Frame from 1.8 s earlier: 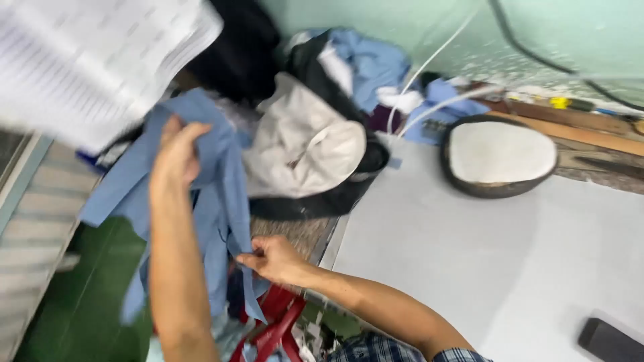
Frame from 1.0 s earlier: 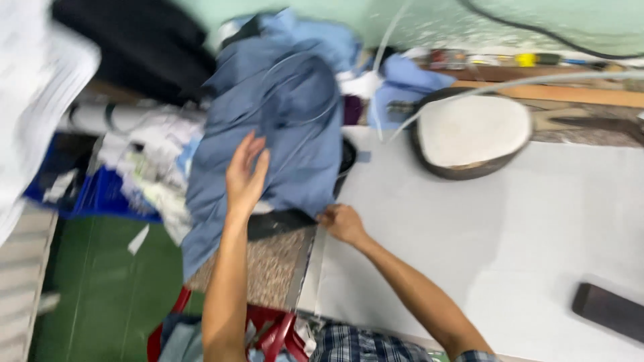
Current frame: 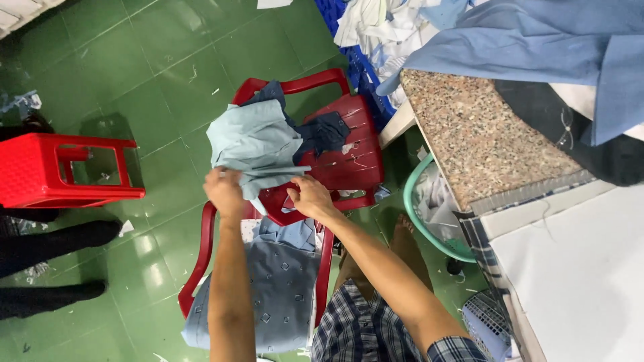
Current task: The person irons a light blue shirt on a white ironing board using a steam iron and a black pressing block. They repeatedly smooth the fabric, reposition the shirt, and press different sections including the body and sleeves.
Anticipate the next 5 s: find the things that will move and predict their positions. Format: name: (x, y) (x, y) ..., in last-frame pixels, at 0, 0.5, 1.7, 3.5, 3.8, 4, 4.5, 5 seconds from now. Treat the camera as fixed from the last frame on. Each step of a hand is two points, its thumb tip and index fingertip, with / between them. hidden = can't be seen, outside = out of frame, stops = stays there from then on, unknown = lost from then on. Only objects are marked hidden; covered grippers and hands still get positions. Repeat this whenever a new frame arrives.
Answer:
light mint-blue shirt: (254, 146) hidden outside outside outside outside (600, 326) outside
left hand: (235, 173)/(235, 175) outside (628, 314)/(643, 300) outside outside outside (573, 342)/(603, 340) outside
right hand: (289, 191)/(291, 180) outside outside outside outside outside outside outside

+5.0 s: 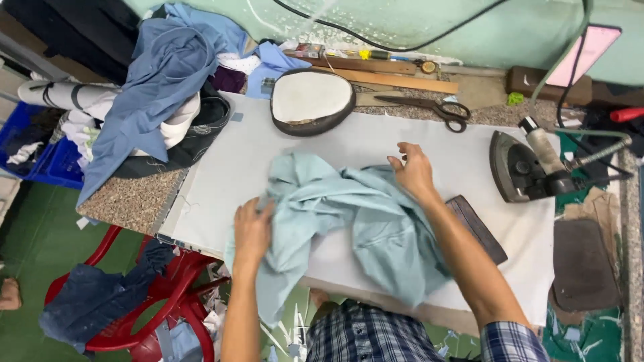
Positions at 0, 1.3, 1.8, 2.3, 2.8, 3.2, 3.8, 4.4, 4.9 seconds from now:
light mint-blue shirt: (337, 216) (343, 205) (371, 249) (314, 225) (298, 217) (329, 155) (285, 186) (296, 232) (357, 233)
left hand: (272, 215)/(270, 202) (312, 246)/(289, 214) (182, 172)/(177, 162) (323, 246)/(322, 238) (316, 239)/(320, 221) (232, 182)/(231, 176) (287, 224)/(249, 179) (257, 290)/(256, 273) (253, 202)/(242, 210)
right hand: (391, 157)/(399, 146) (351, 238)/(365, 216) (440, 215)/(440, 216) (436, 227)/(439, 214) (372, 224)/(367, 208) (484, 97)/(484, 101) (360, 180)/(357, 177) (419, 202)/(416, 184) (467, 272)/(459, 244)

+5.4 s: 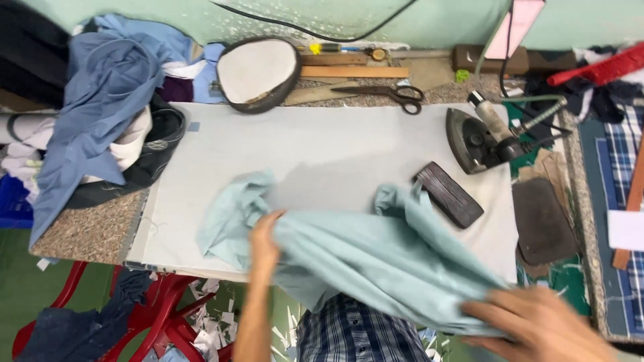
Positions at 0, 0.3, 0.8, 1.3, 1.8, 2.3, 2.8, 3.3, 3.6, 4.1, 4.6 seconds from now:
light mint-blue shirt: (347, 256) (386, 288) (218, 151) (247, 187) (251, 202) (270, 210) (269, 204) (278, 210) (274, 205) (266, 202) (253, 197)
left hand: (276, 244)/(286, 218) outside/(205, 341) (10, 357)/(7, 335) (221, 344)/(223, 337) (247, 356)/(246, 345) outside (259, 220)/(245, 206) (222, 203)/(198, 196) (227, 205)/(202, 198) (361, 278)/(340, 254) (367, 294)/(355, 265)
right hand: (478, 332)/(463, 301) (547, 255)/(537, 190) (377, 12)/outside (384, 149)/(374, 148) (355, 199)/(348, 177) (389, 223)/(382, 201) (267, 188)/(262, 178) (255, 158)/(249, 145) (257, 162)/(253, 143) (350, 220)/(340, 206) (441, 213)/(453, 191)

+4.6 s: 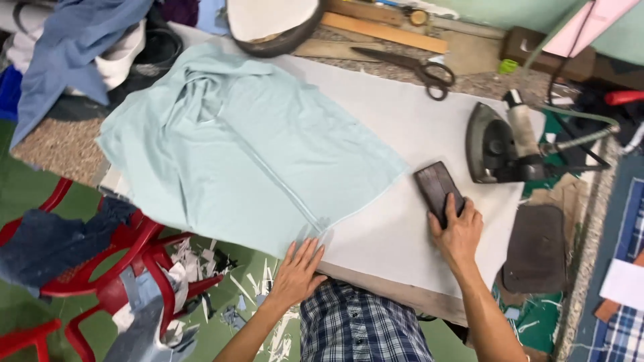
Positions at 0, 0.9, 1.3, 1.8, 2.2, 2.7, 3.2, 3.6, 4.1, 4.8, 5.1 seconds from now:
steam iron: (503, 143) (503, 143) (499, 141) (503, 155) (397, 229) (328, 230) (303, 200) (297, 201) (301, 200) (266, 157) (258, 143)
black pressing block: (441, 193) (397, 157) (402, 159) stops
left hand: (328, 276)/(323, 245) (334, 231)/(312, 206) (334, 253)/(319, 224) (272, 301)/(270, 272) (277, 226)/(280, 206) (270, 205)/(277, 176) (253, 183)/(257, 156) (216, 129)/(209, 113) (218, 131)/(233, 102) (214, 129)/(232, 97) (216, 130)/(230, 94)
right hand: (430, 214)/(451, 194) (394, 180)/(406, 161) (522, 162)/(533, 149) (502, 132)/(509, 126) (385, 230)/(409, 210) (299, 223)/(319, 216) (271, 192)/(289, 184) (298, 226)/(291, 206) (270, 195)/(287, 179) (232, 143)/(251, 138) (222, 129)/(242, 125)

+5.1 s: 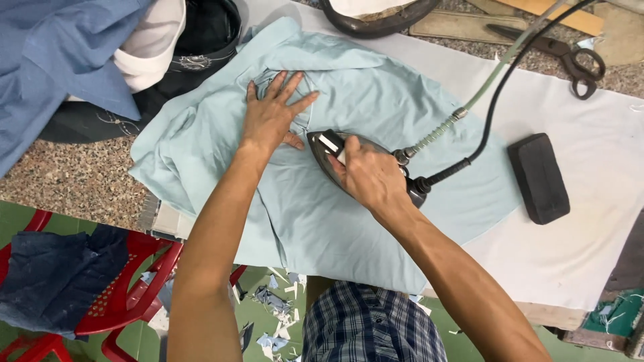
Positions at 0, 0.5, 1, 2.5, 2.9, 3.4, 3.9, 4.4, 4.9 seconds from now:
steam iron: (357, 164) (362, 165) (371, 174) (370, 185) (435, 244) (478, 272) (456, 256) (460, 263) (454, 256)
black pressing block: (538, 178) (538, 178) (534, 185) (289, 248) (326, 183) (368, 190) (338, 172) stops
left hand: (302, 150)/(318, 99) (445, 300)/(438, 280) (534, 234)/(540, 193) (296, 250)/(284, 232) (343, 203)/(360, 176) (357, 212)/(398, 190) (332, 197)/(366, 163) (335, 197)/(368, 164) (332, 192)/(366, 163)
right hand: (331, 162)/(355, 153) (328, 161)/(344, 152) (337, 178)/(348, 166) (345, 173)/(364, 169) (407, 240)/(424, 233) (446, 270)/(463, 265) (425, 251)/(441, 246) (432, 254)/(445, 246) (425, 252)/(442, 245)

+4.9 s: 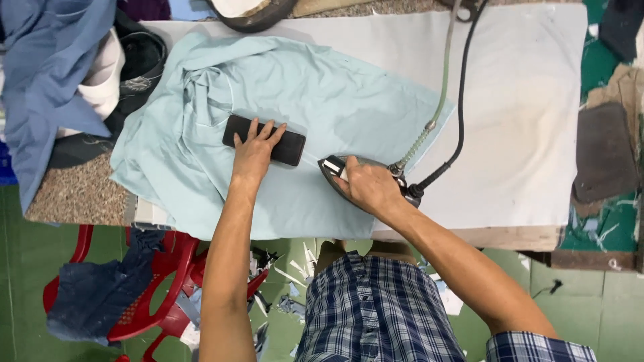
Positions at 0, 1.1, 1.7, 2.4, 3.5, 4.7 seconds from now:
steam iron: (364, 181) (503, 189) (419, 156) (420, 155) (461, 99) (333, 150)
black pressing block: (264, 140) (384, 122) (290, 117) (290, 117) (399, 168) (262, 133)
left hand: (263, 158)/(284, 127) (387, 143)/(396, 120) (382, 205)/(380, 169) (335, 161)/(323, 125) (409, 187)/(408, 159) (269, 134)/(263, 120)
right hand: (335, 183)/(353, 175) (497, 173)/(509, 168) (412, 136)/(425, 147) (421, 130)/(435, 144) (453, 79)/(471, 88) (310, 151)/(322, 135)

